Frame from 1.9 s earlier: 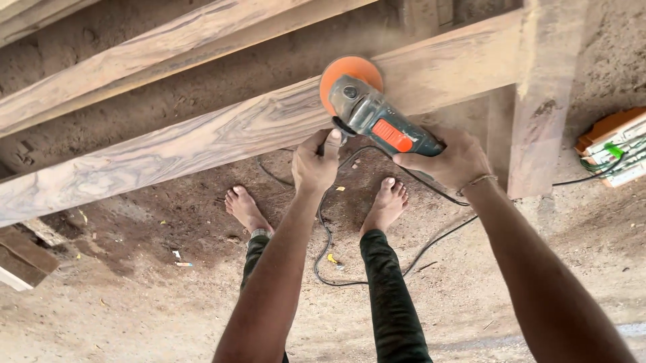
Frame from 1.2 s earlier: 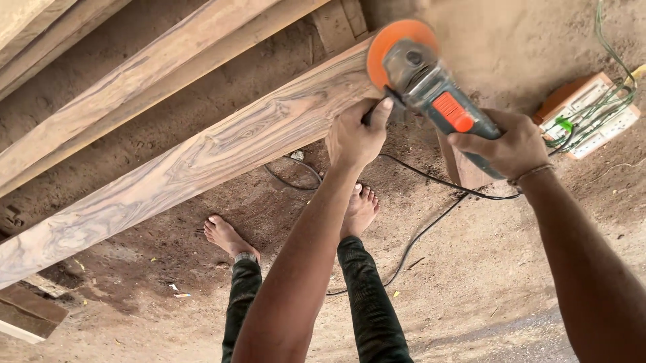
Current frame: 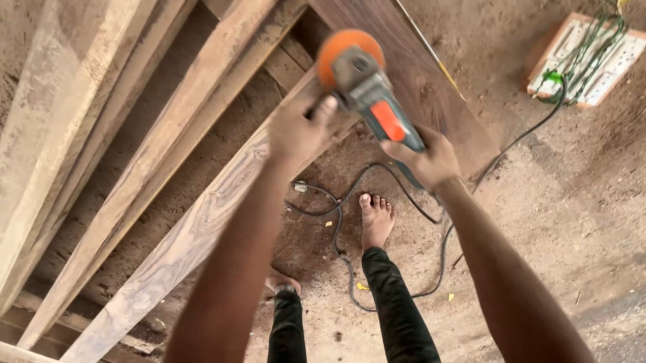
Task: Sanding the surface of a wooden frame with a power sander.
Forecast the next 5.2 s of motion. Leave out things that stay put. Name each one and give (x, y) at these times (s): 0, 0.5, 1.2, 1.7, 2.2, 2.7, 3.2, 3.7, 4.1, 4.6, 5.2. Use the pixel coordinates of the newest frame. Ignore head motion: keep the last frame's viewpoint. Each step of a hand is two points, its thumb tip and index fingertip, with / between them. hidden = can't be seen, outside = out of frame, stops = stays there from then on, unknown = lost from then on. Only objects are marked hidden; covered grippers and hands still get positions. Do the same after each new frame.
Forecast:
power sander with orange disc: (371, 97) (426, 130) (371, 108) (371, 142) (331, 188) (293, 224) (261, 251) (316, 212) (229, 266) (342, 163) (407, 129)
left hand: (336, 110)/(323, 102) (392, 126)/(376, 128) (334, 113)/(326, 105) (343, 143)/(331, 139) (302, 195)/(295, 196) (265, 234)/(261, 233) (240, 264)/(243, 261) (284, 226)/(285, 226) (215, 280)/(217, 274) (305, 168)/(299, 171) (376, 122)/(359, 126)
right hand: (387, 148)/(405, 140) (429, 179)/(439, 173) (381, 161)/(390, 143) (380, 187)/(386, 173) (343, 230)/(352, 214) (309, 260)/(323, 240) (284, 282)/(295, 250) (333, 247)/(346, 227) (252, 294)/(264, 257) (354, 206)/(370, 186) (412, 177)/(422, 163)

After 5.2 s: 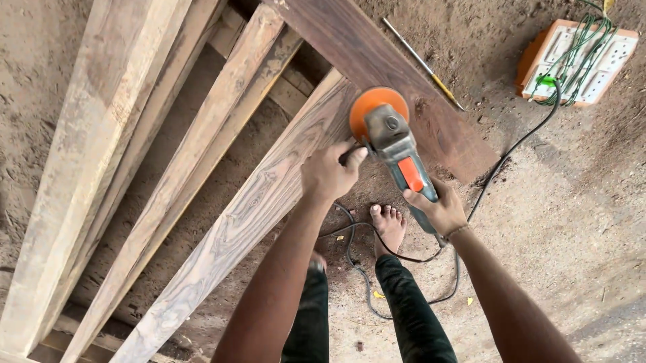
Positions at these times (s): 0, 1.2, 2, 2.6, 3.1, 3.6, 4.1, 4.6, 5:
power sander with orange disc: (397, 149) (336, 125) (274, 67) (262, 71) (267, 70) (367, 138) (310, 85) (275, 104) (288, 84)
left hand: (364, 145)/(350, 148) (299, 119)/(287, 122) (237, 50)/(224, 55) (222, 56)/(211, 56) (234, 54)/(226, 49) (347, 116)/(324, 118) (280, 65)/(265, 66) (236, 93)/(226, 92) (245, 76)/(239, 74)
right hand: (404, 195)/(418, 179) (339, 174)/(355, 161) (279, 132)/(295, 115) (259, 134)/(278, 120) (267, 133)/(284, 119) (345, 185)/(345, 174) (301, 142)/(309, 130) (279, 154)/(299, 138) (296, 139)/(314, 121)

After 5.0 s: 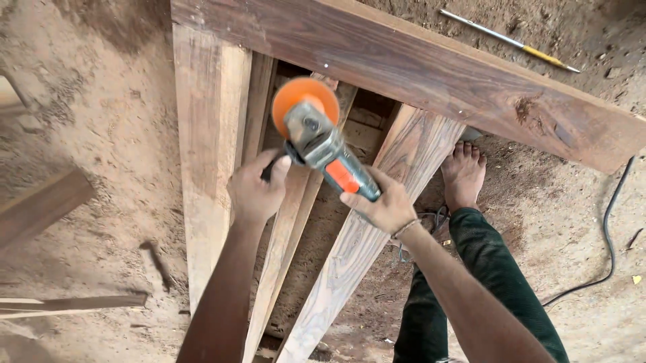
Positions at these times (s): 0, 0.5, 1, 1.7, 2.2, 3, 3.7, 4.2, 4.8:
power sander with orange disc: (325, 148) (356, 129) (245, 105) (258, 86) (241, 71) (250, 26) (327, 64) (343, 99) (413, 122)
left hand: (286, 156)/(282, 152) (312, 136)/(302, 130) (211, 123)/(207, 124) (231, 112)/(243, 126) (221, 101)/(236, 116) (209, 54)/(224, 69) (285, 86)/(291, 95) (299, 115)/(305, 121) (366, 134)/(360, 142)
right hand: (343, 199)/(358, 168) (370, 174)/(388, 143) (267, 153)/(296, 125) (286, 128)/(322, 106) (268, 103)/(309, 71) (292, 62)/(324, 35) (355, 106)/(389, 82) (368, 140)/(395, 122) (441, 167)/(459, 151)

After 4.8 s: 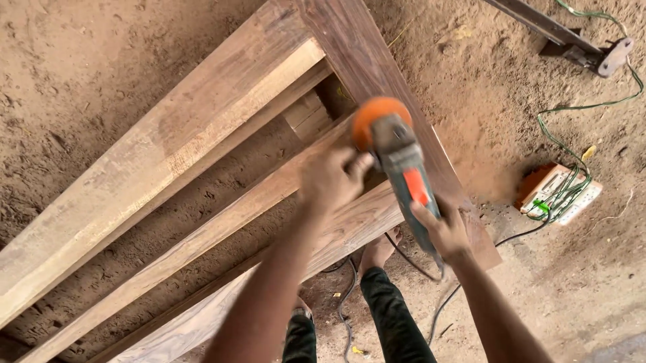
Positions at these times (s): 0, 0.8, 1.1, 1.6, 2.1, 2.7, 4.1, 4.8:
power sander with orange disc: (404, 161) (422, 197) (406, 177) (379, 137) (451, 218) (377, 152) (436, 204) (472, 262)
left hand: (369, 158)/(354, 163) (394, 190)/(375, 186) (370, 173)/(356, 171) (344, 133)/(330, 138) (431, 207)/(409, 208) (352, 158)/(337, 161) (413, 197)/(395, 192) (466, 249)/(445, 247)
right hand: (416, 206)/(420, 196) (426, 241)/(431, 231) (413, 220)/(417, 204) (397, 189)/(407, 169) (452, 261)/(450, 248) (399, 209)/(408, 186) (447, 253)/(444, 232) (460, 293)/(451, 282)

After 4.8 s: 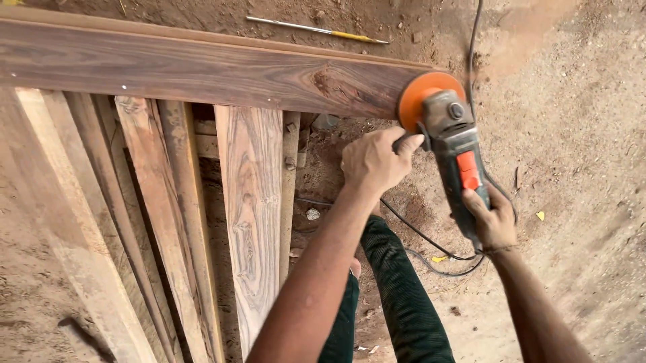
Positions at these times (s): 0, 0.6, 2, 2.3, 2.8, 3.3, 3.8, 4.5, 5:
power sander with orange disc: (454, 144) (345, 135) (407, 146) (460, 165) (442, 137) (366, 127) (355, 115) (187, 71) (209, 179)
left hand: (413, 135)/(397, 145) (306, 148)/(303, 151) (368, 157)/(357, 157) (427, 162)/(410, 167) (418, 131)/(399, 131) (344, 126)/(330, 122) (325, 110)/(312, 105) (144, 96)/(152, 103) (183, 202)/(192, 202)
right hand: (459, 190)/(462, 178) (377, 184)/(392, 151) (431, 198)/(446, 172) (469, 214)/(473, 198) (447, 190)/(445, 177) (380, 184)/(385, 165) (366, 172)/(370, 152) (232, 129)/(275, 105) (244, 211)/(269, 181)

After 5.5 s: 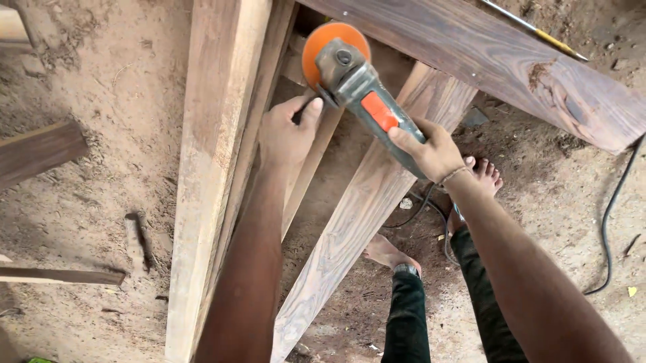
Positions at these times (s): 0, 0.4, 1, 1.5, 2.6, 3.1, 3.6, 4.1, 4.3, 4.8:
power sander with orange disc: (359, 89) (334, 118) (311, 170) (309, 173) (313, 187) (303, 224) (285, 233) (394, 112) (363, 150) (308, 230)
left hand: (317, 102)/(314, 99) (300, 133)/(298, 130) (283, 191)/(283, 189) (284, 194)/(287, 191) (289, 211)/(289, 211) (280, 245)/(281, 244) (272, 255)/(280, 250) (346, 141)/(351, 153) (326, 175)/(330, 181) (282, 251)/(285, 252)
right hand: (392, 134)/(400, 128) (369, 161)/(381, 152) (345, 204)/(360, 192) (341, 206)/(360, 182) (348, 218)/(363, 201) (336, 245)/(343, 226) (319, 248)/(332, 227) (448, 136)/(453, 135) (412, 167)/(420, 156) (342, 244)/(350, 233)

